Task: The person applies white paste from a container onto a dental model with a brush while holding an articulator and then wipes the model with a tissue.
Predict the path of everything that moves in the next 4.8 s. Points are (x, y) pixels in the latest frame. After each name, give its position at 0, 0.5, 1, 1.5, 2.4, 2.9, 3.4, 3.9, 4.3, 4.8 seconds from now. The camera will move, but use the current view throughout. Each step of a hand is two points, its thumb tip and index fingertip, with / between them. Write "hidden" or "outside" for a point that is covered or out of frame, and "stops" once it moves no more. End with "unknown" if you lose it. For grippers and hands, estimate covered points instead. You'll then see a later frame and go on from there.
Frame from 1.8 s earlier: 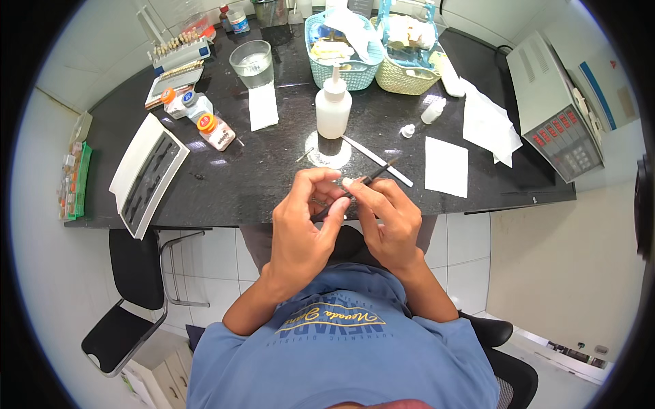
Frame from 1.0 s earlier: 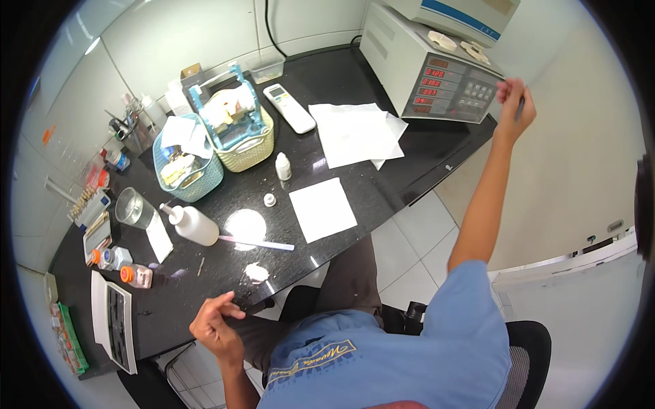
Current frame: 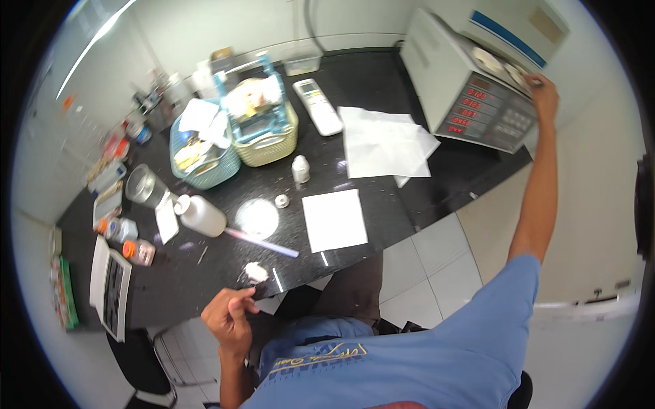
dark blue brush: (536, 84) (474, 154) (406, 178) (358, 214) (368, 165) (284, 55) (296, 50) (339, 54) (382, 75) (444, 65)
blue articulator with dental casts: (252, 100) (252, 100) (252, 100) (252, 100) (252, 100) (258, 99) (256, 91) (273, 82) (279, 64) (307, 61)
small dark metal dental bridge: hidden (416, 117) (355, 166) (326, 219) stops
folded white paper slip: (204, 120) (204, 120) (204, 120) (204, 120) (195, 128) (190, 129) (184, 152) stops
left hand: (236, 295)/(250, 293) (111, 214)/(132, 206) (202, 152)/(194, 140) (198, 152)/(200, 138) (198, 142)/(195, 129) (207, 100)/(195, 94) (233, 63)/(221, 58) (231, 42)/(212, 41) (236, 15)/(223, 11) (225, 35)/(235, 39)
right hand: (526, 76)/(529, 75) (426, 118)/(431, 113) (367, 168)/(366, 160) (339, 213)/(336, 208) (339, 161)/(339, 148) (271, 61)/(275, 57) (272, 47)/(271, 52) (319, 30)/(317, 33) (366, 43)/(357, 44) (436, 34)/(420, 32)

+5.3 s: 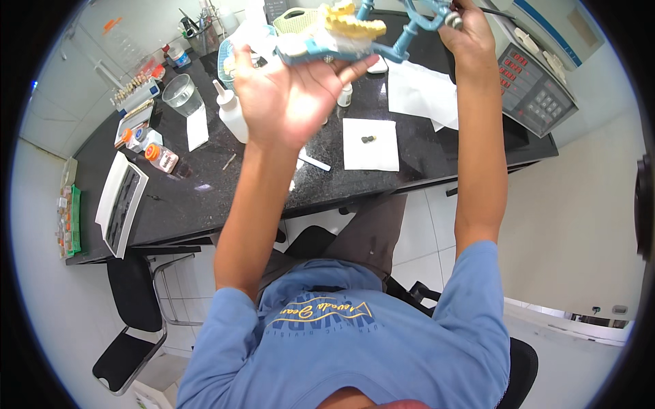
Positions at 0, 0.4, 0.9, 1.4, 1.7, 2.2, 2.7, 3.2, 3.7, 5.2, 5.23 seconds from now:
dark blue brush: (493, 12) (484, 18) (485, 10) (403, 133) (396, 138) (311, 224) (241, 229) (240, 226) (246, 233) (279, 213) (279, 211)
blue articulator with dental casts: (401, 26) (407, 47) (413, 53) (252, 171) (171, 229) (157, 208) (160, 190) (161, 185) (153, 183) (175, 196) (174, 194)
small dark metal dental bridge: (368, 139) (368, 139) (368, 139) (368, 139) (368, 137) (250, 202) (198, 229) (201, 226) (204, 214) (213, 207) (212, 205)
left hand: (242, 30)/(321, 0) (333, 47)/(398, 70) (347, 50)/(411, 62) (184, 213)/(255, 174) (157, 283)/(176, 225) (148, 277)/(155, 212) (155, 259)/(165, 200) (155, 257)/(167, 195) (148, 250)/(162, 191) (151, 249)/(159, 210) (148, 249)/(157, 208)
right hand: outside outside outside (382, 132)/(383, 123) (382, 136)/(381, 130) (267, 200)/(264, 184) (218, 229)/(209, 219) (216, 227)/(208, 218) (219, 242)/(193, 210) (249, 209)/(245, 196) (250, 208)/(246, 194)

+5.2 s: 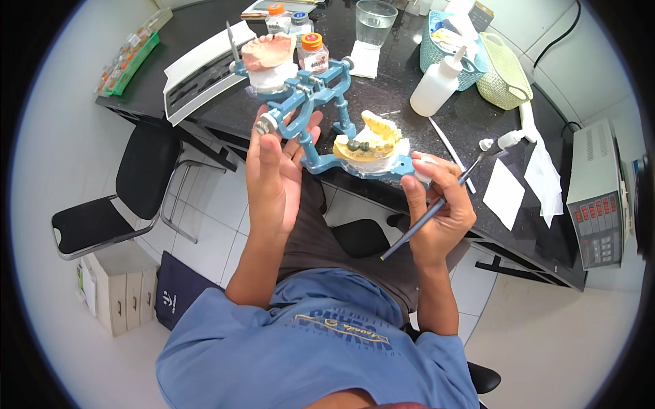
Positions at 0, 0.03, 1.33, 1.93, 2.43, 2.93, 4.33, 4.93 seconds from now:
dark blue brush: (438, 204) (439, 203) (491, 221) (482, 222) (480, 222) (483, 207) (434, 189) (434, 188)
blue articulator with dental casts: (315, 102) (316, 99) (318, 108) (328, 117) stops
small dark metal dental bridge: (358, 146) (359, 143) (378, 139) (387, 146) stops
left hand: (260, 136)/(274, 102) (254, 133)/(275, 99) (289, 157)/(271, 105) (350, 204)/(343, 174) (361, 179)/(351, 139) (373, 174)/(367, 142) (381, 175)/(393, 145) (380, 177)/(390, 145)
right hand: (402, 178)/(415, 164) (404, 177)/(416, 162) (477, 207)/(479, 202) (468, 211)/(476, 211) (465, 214)/(473, 210) (470, 216)/(484, 206) (425, 193)/(439, 182) (424, 192)/(438, 181)

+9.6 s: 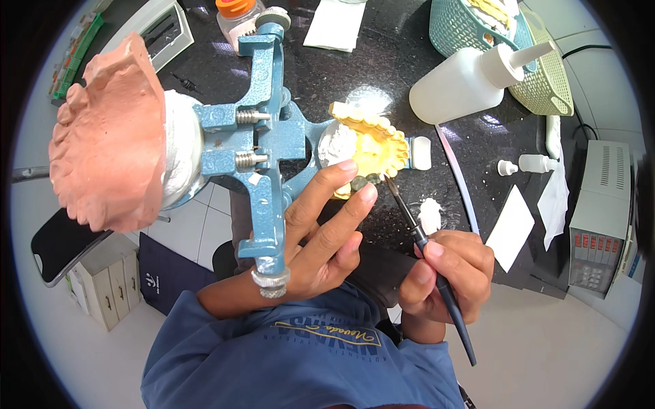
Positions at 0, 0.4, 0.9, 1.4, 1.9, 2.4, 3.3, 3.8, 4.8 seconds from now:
dark blue brush: (432, 262) (432, 262) (435, 262) (431, 262) (430, 263) (502, 272) (486, 271) (487, 278) (425, 258)
left hand: (345, 226)/(370, 185) (346, 226)/(372, 185) (347, 226)/(373, 186) (346, 225)/(372, 185) (347, 227)/(371, 184) (347, 219)/(349, 174) (342, 212)/(357, 174) (345, 214)/(359, 178) (346, 224)/(372, 183)
right hand: (410, 250)/(434, 243) (410, 250)/(432, 246) (412, 250)/(435, 243) (409, 251)/(432, 244) (408, 252)/(432, 246) (507, 266)/(503, 256) (475, 257)/(475, 252) (484, 277)/(485, 261) (408, 257)/(429, 252)

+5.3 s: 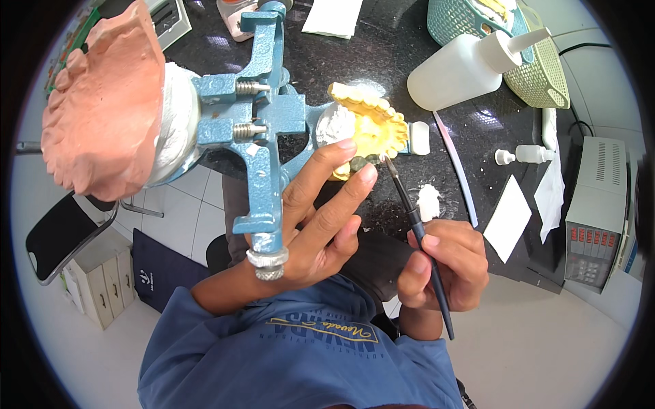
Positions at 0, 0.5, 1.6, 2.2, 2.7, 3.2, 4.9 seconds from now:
dark blue brush: (424, 243) (478, 235) (447, 243) stops
right hand: (410, 245)/(431, 238) (456, 266)/(482, 235) (430, 240)/(448, 227) (428, 243)/(446, 230) (426, 242)/(445, 233) (423, 238)/(441, 228) (425, 240)/(445, 232)

